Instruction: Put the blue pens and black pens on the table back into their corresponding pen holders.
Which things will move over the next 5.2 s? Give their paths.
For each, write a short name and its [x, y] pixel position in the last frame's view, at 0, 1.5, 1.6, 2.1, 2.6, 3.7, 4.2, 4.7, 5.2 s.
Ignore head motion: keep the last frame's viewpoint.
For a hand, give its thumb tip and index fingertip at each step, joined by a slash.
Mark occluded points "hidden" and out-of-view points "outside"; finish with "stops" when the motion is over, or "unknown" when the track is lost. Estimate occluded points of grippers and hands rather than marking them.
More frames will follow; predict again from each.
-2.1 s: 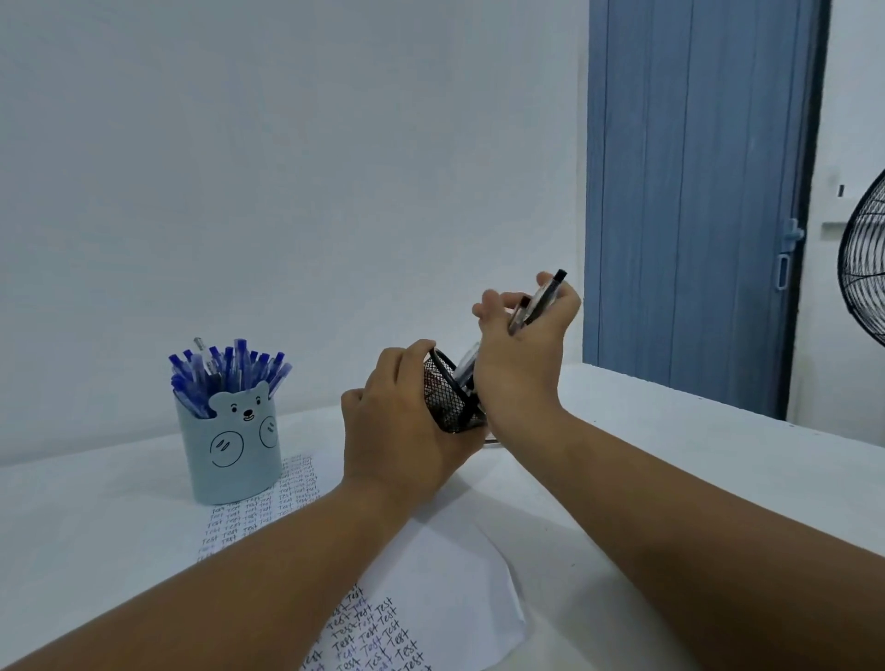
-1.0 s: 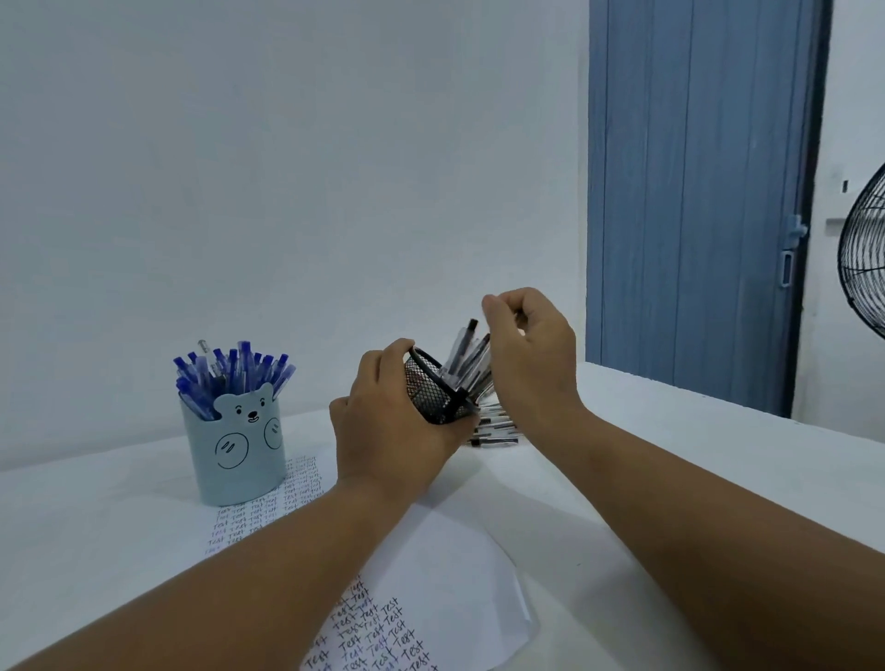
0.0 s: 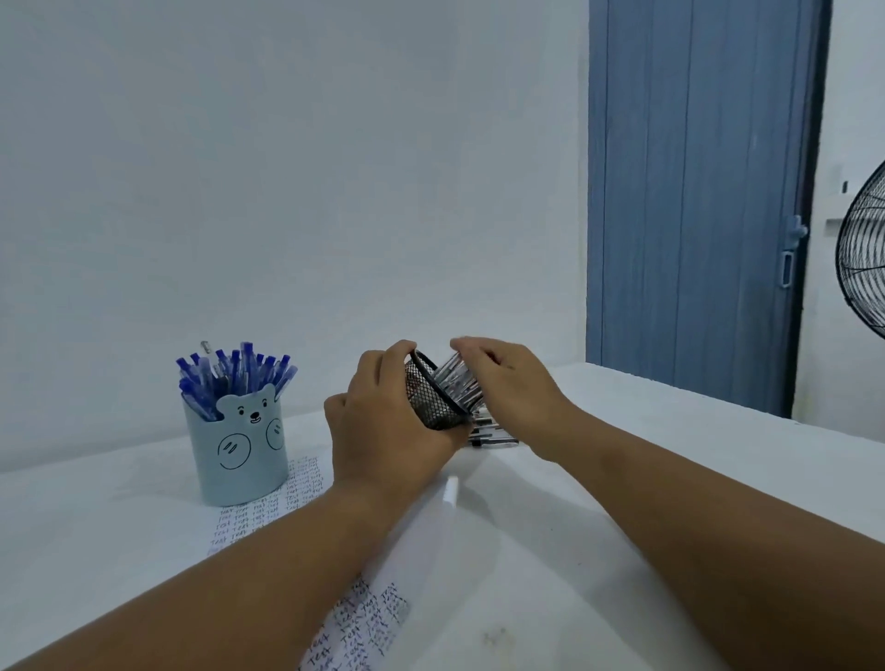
black mesh pen holder: [422, 401] [382, 404] [381, 403] [379, 404] [380, 403] [416, 401] stops
bunch of black pens: hidden [497, 419] [497, 415] [572, 323] [586, 343] [589, 257] [462, 292] [470, 299] [469, 314]
left hand: [472, 420]/[412, 345] [442, 394]/[363, 346] [442, 393]/[362, 347] [440, 393]/[361, 347] [440, 394]/[361, 348] [470, 418]/[410, 347] [469, 412]/[409, 348] stops
right hand: [465, 331]/[451, 343] [476, 444]/[496, 437] [477, 435]/[497, 429] [535, 312]/[560, 305] [550, 334]/[578, 318] [556, 211]/[576, 215] [411, 266]/[460, 255] [444, 283]/[487, 256] [466, 247]/[502, 234]

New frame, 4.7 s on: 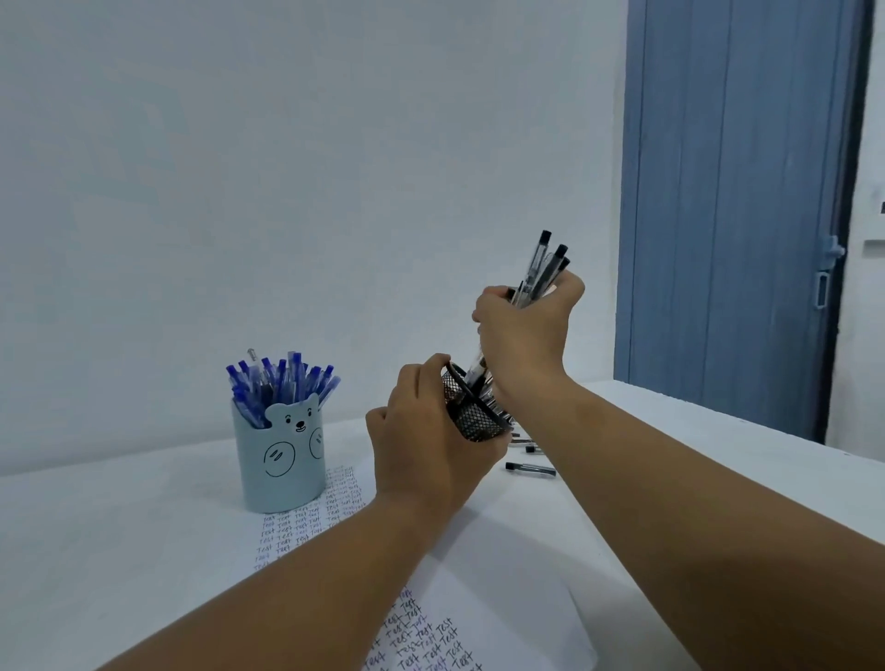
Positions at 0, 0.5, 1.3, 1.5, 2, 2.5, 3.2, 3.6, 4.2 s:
black mesh pen holder: [462, 414] [462, 413] [457, 412] [451, 416] [465, 427] [445, 442] [510, 460] stops
bunch of black pens: [514, 315] [514, 331] [484, 360] [471, 365] [482, 367] hidden hidden hidden hidden
left hand: [511, 425]/[449, 360] [513, 427]/[449, 361] [508, 426]/[442, 358] [501, 420]/[433, 359] [526, 430]/[456, 367] [487, 410]/[422, 367] [546, 475]/[484, 368] [564, 460]/[483, 337] [549, 470]/[502, 383]
right hand: [489, 300]/[533, 273] [514, 265]/[550, 253] [534, 286]/[513, 270] [493, 288]/[477, 310] [462, 309]/[473, 315] [511, 342]/[503, 347] [463, 367]/[486, 314] [481, 351]/[490, 325] [565, 301]/[501, 304]

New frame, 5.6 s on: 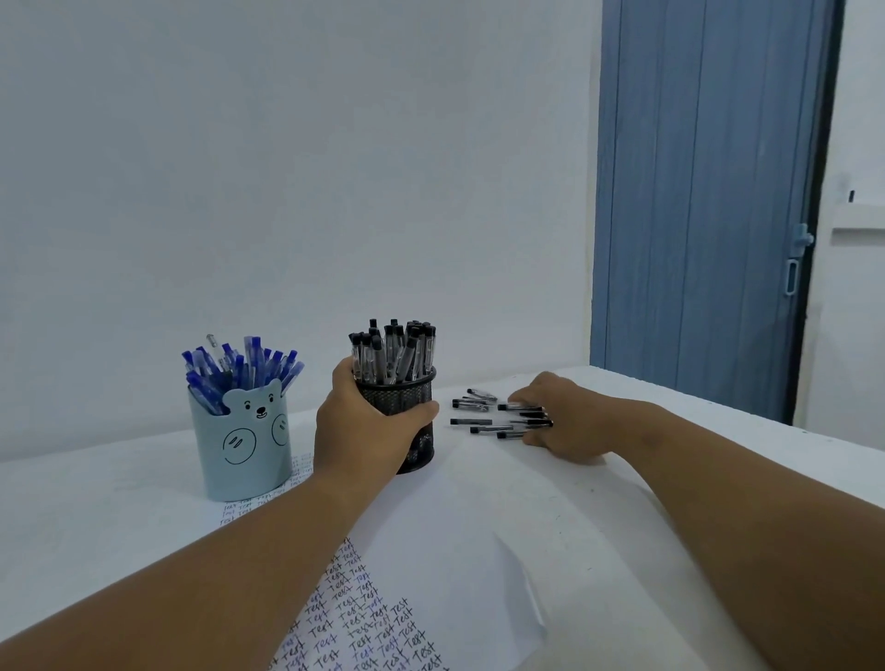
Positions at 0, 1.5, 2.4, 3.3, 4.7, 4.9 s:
black mesh pen holder: [398, 422] [399, 427] [417, 433] [432, 434] [420, 435] [399, 440]
bunch of black pens: [520, 423] [563, 335] [537, 385] [476, 291] [450, 350] [428, 359]
left hand: [432, 404]/[380, 360] [438, 385]/[370, 358] [457, 393]/[390, 354] [443, 349]/[421, 341] [446, 315]/[408, 277] [412, 292]/[376, 274]
right hand: [522, 434]/[514, 416] [536, 339]/[536, 334] [502, 329]/[520, 337] [458, 214]/[466, 242] [457, 266]/[423, 288] [442, 287]/[422, 283]

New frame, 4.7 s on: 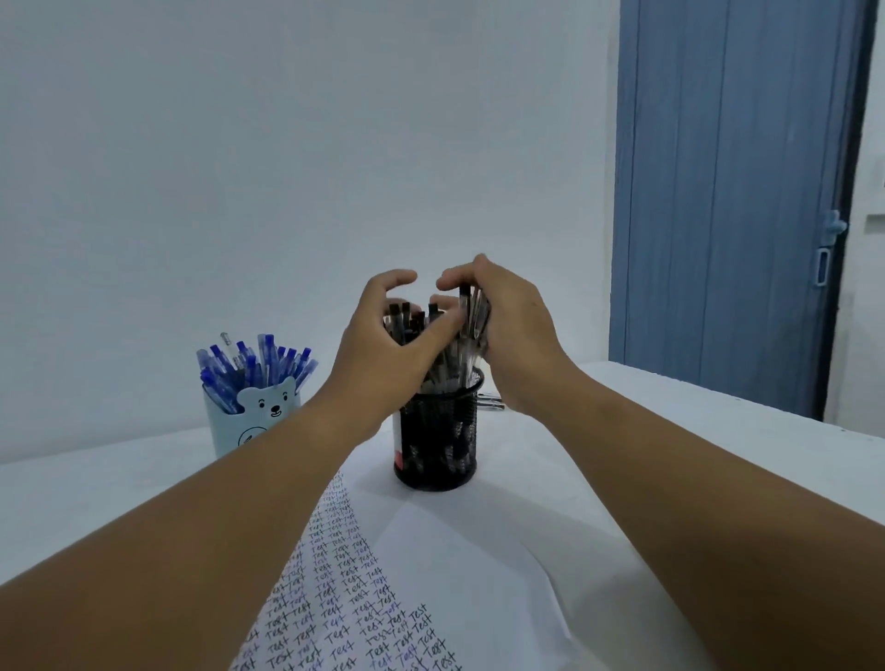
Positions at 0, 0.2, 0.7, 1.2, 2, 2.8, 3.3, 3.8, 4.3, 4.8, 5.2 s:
black mesh pen holder: [437, 434] [415, 439] [426, 443] [417, 439] [427, 442] stops
bunch of black pens: [467, 346] [444, 355] hidden hidden hidden hidden hidden hidden hidden hidden hidden
small bunch of black pens: [495, 403] [495, 403] [495, 403] [495, 403] [495, 403] [513, 400] [500, 298] [467, 312] [449, 324] [429, 338] [425, 354]
left hand: [462, 311]/[422, 272] [427, 286]/[390, 269] [380, 267]/[409, 295] [416, 278]/[423, 276] [450, 361]/[406, 332] [456, 363]/[409, 333] [457, 360]/[400, 308] [476, 372]/[402, 291] [467, 366]/[410, 291] [468, 379]/[409, 300] [467, 371]/[396, 302]
right hand: [473, 259]/[438, 283] [458, 281]/[437, 277] [450, 288]/[418, 305] [442, 276]/[425, 276] [513, 267]/[470, 277] [522, 403]/[515, 407] [500, 283]/[490, 266] [463, 301]/[447, 302] [464, 283]/[464, 243] [427, 293]/[423, 275] [454, 278]/[424, 284]

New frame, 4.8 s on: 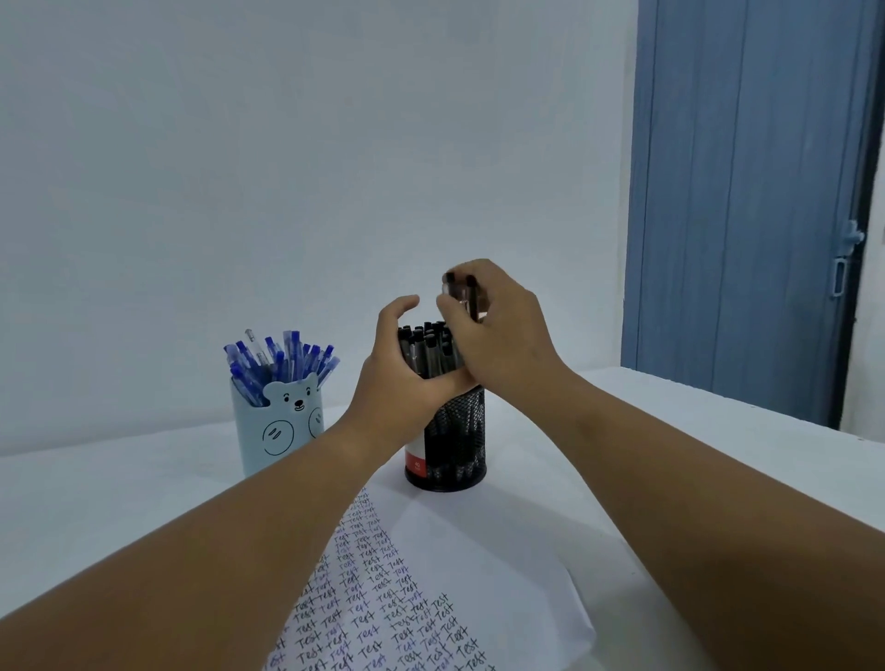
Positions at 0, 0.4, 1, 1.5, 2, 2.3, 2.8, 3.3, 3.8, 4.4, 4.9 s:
black mesh pen holder: [447, 436] [446, 437] [429, 436] [455, 439] [465, 439] [465, 439] [467, 443] [466, 441] [463, 438] stops
small bunch of black pens: [463, 332] [462, 346] [455, 352] hidden hidden hidden hidden hidden hidden hidden hidden
left hand: [487, 378]/[429, 300] [486, 370]/[417, 303] [469, 392]/[398, 331] [499, 427]/[457, 381] [509, 426]/[463, 373] [505, 426]/[461, 374] [508, 423]/[466, 376] [507, 418]/[468, 372] [511, 412]/[455, 372] [512, 406]/[442, 367] [500, 418]/[435, 368]
right hand: [448, 294]/[444, 276] [475, 280]/[445, 285] [464, 290]/[441, 289] [422, 345]/[455, 293] [422, 311]/[479, 251] [441, 313]/[480, 263] [445, 281]/[427, 284] [404, 331]/[399, 301] [427, 298]/[416, 303] [420, 338]/[468, 266] [420, 364]/[461, 295]

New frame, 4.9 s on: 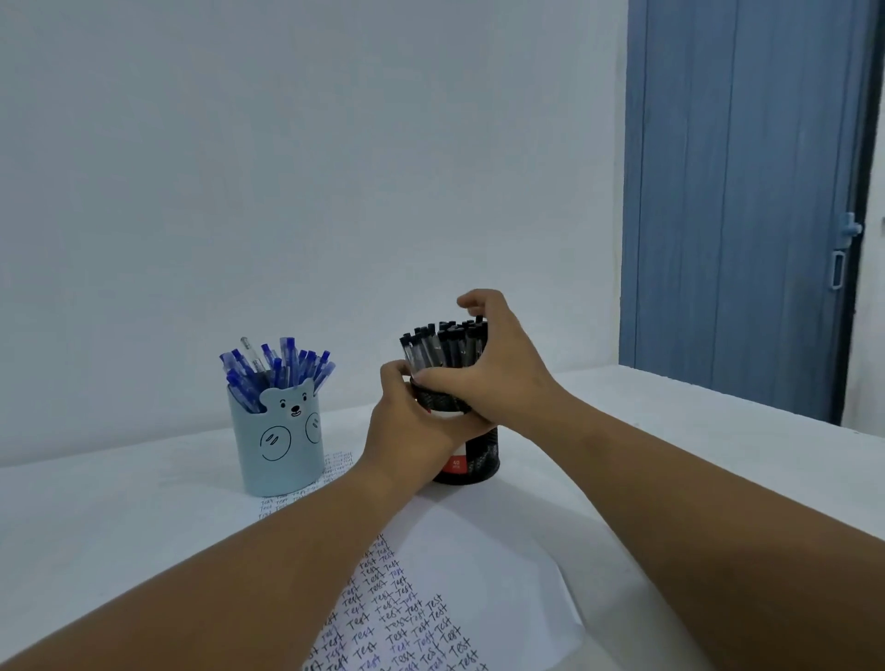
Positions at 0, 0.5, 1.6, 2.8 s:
black mesh pen holder: [459, 434] [458, 432] [443, 428] [390, 424]
left hand: [495, 419]/[431, 370] [505, 415]/[433, 367] [316, 467]/[263, 485] [318, 474]/[280, 431]
right hand: [414, 367]/[454, 297] [429, 326]/[453, 299] [440, 444]/[430, 393] [388, 467]/[405, 406]

